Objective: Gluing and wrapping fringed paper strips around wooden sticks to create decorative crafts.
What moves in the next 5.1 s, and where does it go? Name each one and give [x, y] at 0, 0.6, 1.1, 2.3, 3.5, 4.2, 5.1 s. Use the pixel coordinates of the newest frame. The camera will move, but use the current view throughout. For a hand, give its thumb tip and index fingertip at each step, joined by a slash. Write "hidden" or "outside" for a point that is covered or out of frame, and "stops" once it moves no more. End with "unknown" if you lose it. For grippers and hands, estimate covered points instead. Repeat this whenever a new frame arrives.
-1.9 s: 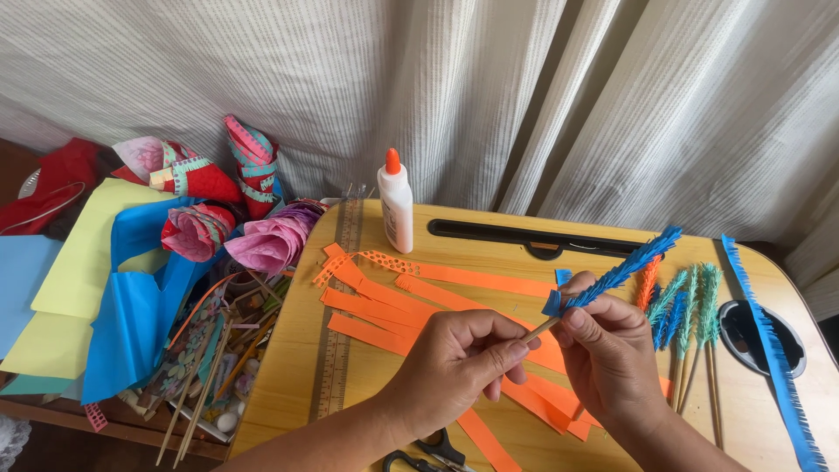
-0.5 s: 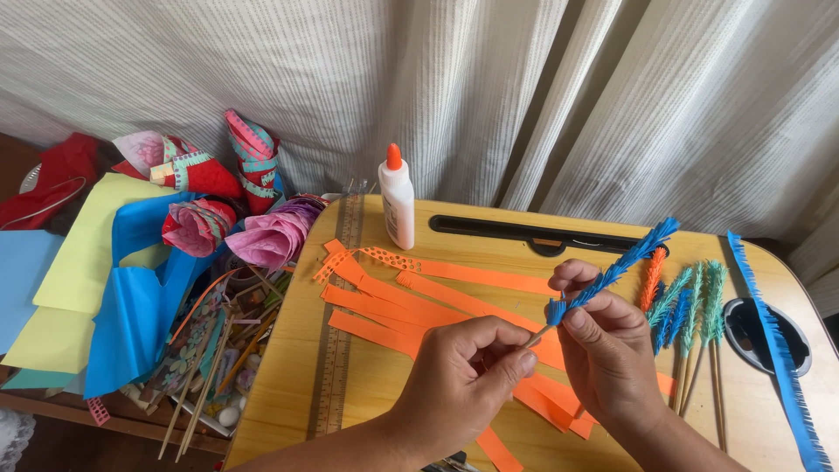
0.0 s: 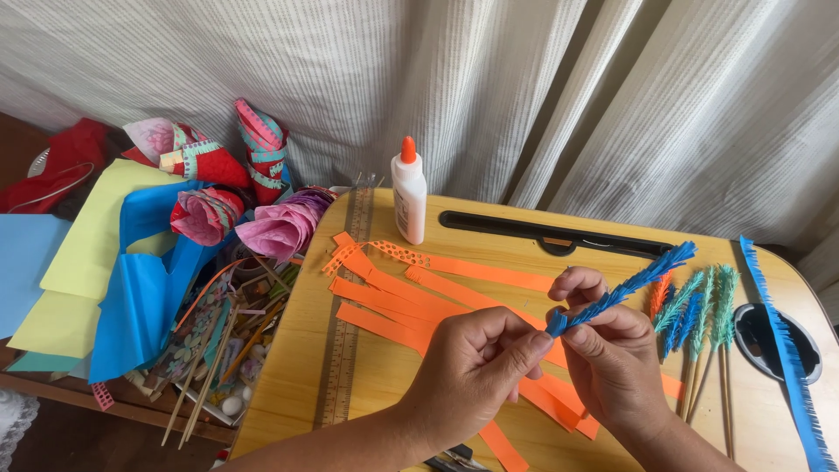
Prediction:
wooden stick wrapped in blue fringed paper: [593, 311] [599, 318] [598, 321] [589, 312] [589, 316] [576, 302] [570, 300]
left hand: [548, 338]/[537, 362] [549, 346]/[531, 367] [553, 344]/[525, 371] [530, 331]/[539, 356] [550, 337]/[517, 361] [537, 325]/[514, 351] [538, 326]/[519, 351]
right hand: [567, 333]/[571, 323] [569, 338]/[566, 326] [567, 342]/[561, 333] [567, 336]/[563, 329] [564, 341]/[571, 336] [555, 336]/[556, 323] [550, 329]/[553, 322]

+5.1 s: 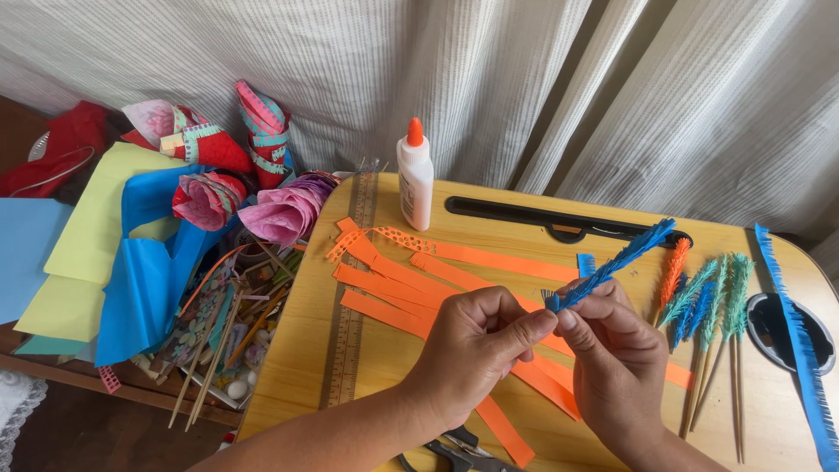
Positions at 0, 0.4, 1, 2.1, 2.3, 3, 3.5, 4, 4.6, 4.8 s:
wooden stick wrapped in blue fringed paper: [582, 290] [583, 284] [584, 284] [586, 288] [589, 279] [579, 288] [591, 288] [567, 307] [556, 320] [552, 322]
left hand: [549, 317]/[528, 341] [545, 311]/[533, 338] [546, 308]/[533, 343] [547, 314]/[522, 347] [544, 315]/[535, 341] [545, 326]/[552, 338] [548, 333]/[547, 342] [524, 313]/[543, 296] [537, 339]/[536, 334] [535, 337]/[533, 333]
right hand: [560, 319]/[563, 312] [562, 317]/[564, 306] [566, 315]/[567, 304] [564, 319]/[574, 306] [569, 313]/[577, 297] [567, 311]/[572, 308] [568, 319]/[570, 312] [557, 327]/[557, 325] [552, 339]/[557, 340] [548, 341]/[549, 342]

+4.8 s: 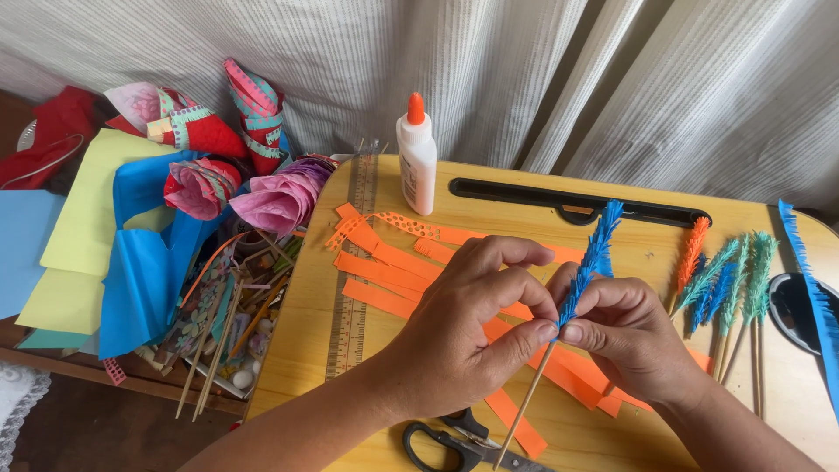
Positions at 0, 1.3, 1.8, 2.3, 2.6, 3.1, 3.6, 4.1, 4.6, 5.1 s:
wooden stick wrapped in blue fringed paper: [568, 311] [581, 283] [596, 271] [611, 271] [620, 276] [626, 271] [632, 263] [634, 265] [634, 265] [630, 271]
left hand: [550, 328]/[547, 324] [541, 301]/[531, 318] [558, 350]/[535, 369] [555, 336]/[535, 350] [555, 334]/[536, 343] [559, 339]/[541, 352] [559, 335]/[540, 346] [559, 337]/[535, 350] [560, 336]/[530, 351] [561, 336]/[526, 348]
right hand: [562, 329]/[563, 331] [576, 297]/[569, 301] [587, 288]/[572, 281] [596, 289]/[581, 287] [604, 296]/[585, 290] [610, 296]/[598, 274] [610, 296]/[624, 284] [613, 294]/[607, 284] [615, 292]/[614, 286] [607, 302]/[604, 287]

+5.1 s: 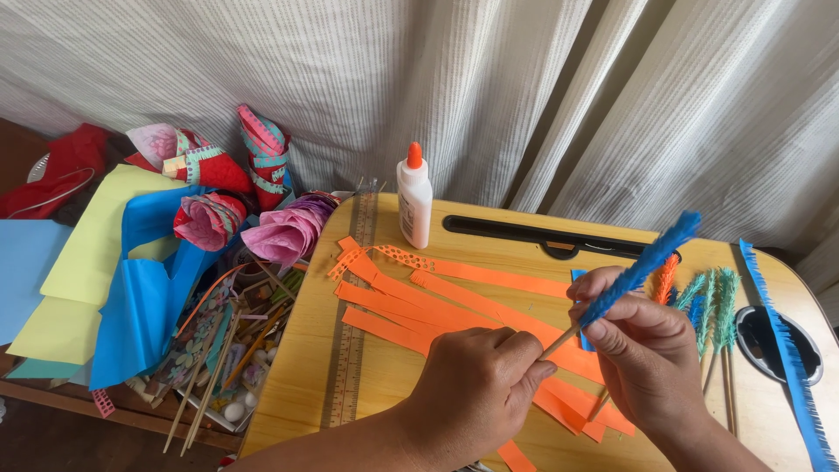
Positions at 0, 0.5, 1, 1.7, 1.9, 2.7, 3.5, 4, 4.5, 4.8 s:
wooden stick wrapped in blue fringed paper: [604, 302] [600, 296] [606, 289] [598, 288] [598, 296] [593, 292] [606, 286] [595, 281] [579, 279] [577, 281]
left hand: [546, 362]/[515, 372] [542, 363]/[516, 369] [557, 371]/[538, 386] [554, 371]/[529, 381] [559, 379]/[528, 392] [555, 371]/[531, 389] [549, 363]/[538, 370] [543, 356]/[524, 365] [542, 355]/[535, 371] [543, 358]/[541, 374]
right hand: [586, 330]/[583, 316] [584, 321]/[573, 317] [598, 309]/[579, 305] [589, 309]/[575, 303] [593, 312]/[578, 313] [588, 314]/[578, 305] [590, 310]/[577, 315] [582, 306]/[566, 297] [580, 306]/[570, 300] [587, 296]/[549, 285]

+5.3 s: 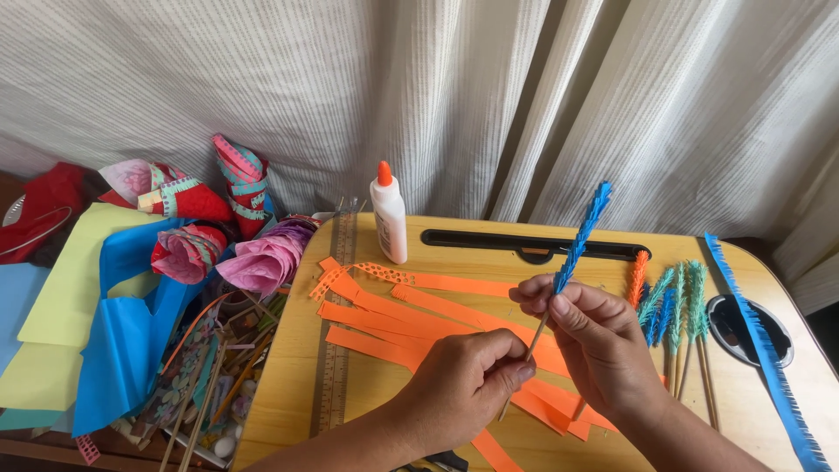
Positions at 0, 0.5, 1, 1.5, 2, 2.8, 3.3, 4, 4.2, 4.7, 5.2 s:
wooden stick wrapped in blue fringed paper: [558, 286] [550, 285] [625, 302] [577, 259] [558, 278] [541, 293] [550, 290] [548, 297] [540, 301] [531, 311] [575, 289]
black-handled scissors: [440, 463] [440, 463] [440, 463] [440, 463] [440, 463] outside [499, 396] [456, 375] [449, 387] stops
left hand: [531, 366]/[519, 379] [539, 375]/[535, 379] [586, 378]/[586, 381] [545, 343]/[549, 346] [401, 303]/[401, 312] outside/[486, 452] [513, 399]/[502, 384] [457, 364]/[470, 355] [465, 340]/[462, 345] [511, 348]/[511, 354] [451, 384]/[435, 382]
right hand: [554, 305]/[538, 310] [547, 289]/[539, 291] outside [588, 295]/[557, 268] [545, 309]/[530, 315] [532, 331]/[523, 335] [540, 337]/[538, 337] [529, 343]/[534, 347] [521, 354]/[530, 352] [519, 368]/[523, 366] [563, 318]/[554, 308]

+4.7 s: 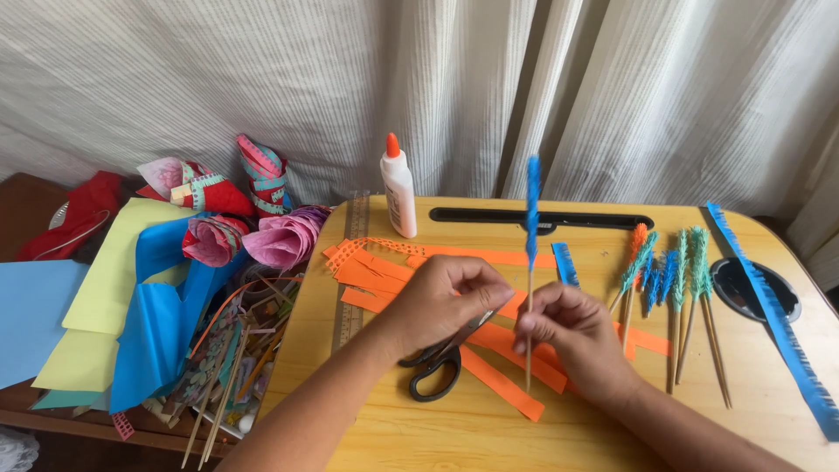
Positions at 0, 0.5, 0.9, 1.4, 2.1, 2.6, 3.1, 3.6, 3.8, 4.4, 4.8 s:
wooden stick wrapped in blue fringed paper: [531, 266] [575, 248] [572, 253] [582, 256] [547, 255] [564, 248] [572, 244] [524, 237] [512, 222] [512, 233] [521, 236]
black-handled scissors: [452, 341] [456, 335] [500, 303] [506, 290] [510, 322] [519, 322] [494, 291] [416, 209] [403, 204] [412, 209] [421, 215]
left hand: [510, 294]/[511, 301] [458, 341]/[442, 339] [498, 312]/[493, 319] [476, 287]/[477, 256] [498, 275]/[473, 264] [498, 270]/[489, 274] [518, 304]/[515, 312] [437, 214]/[447, 206] [427, 208]/[435, 194] [444, 215]/[450, 199] [452, 221]/[459, 206]
right hand: [521, 321]/[525, 318] [565, 277]/[555, 268] [559, 286]/[547, 273] [558, 286]/[548, 283] [544, 294]/[520, 293] [553, 288]/[539, 288] [582, 263]/[529, 276] [530, 243]/[507, 227] [517, 233]/[498, 221] [523, 248]/[501, 230] [527, 245]/[513, 250]

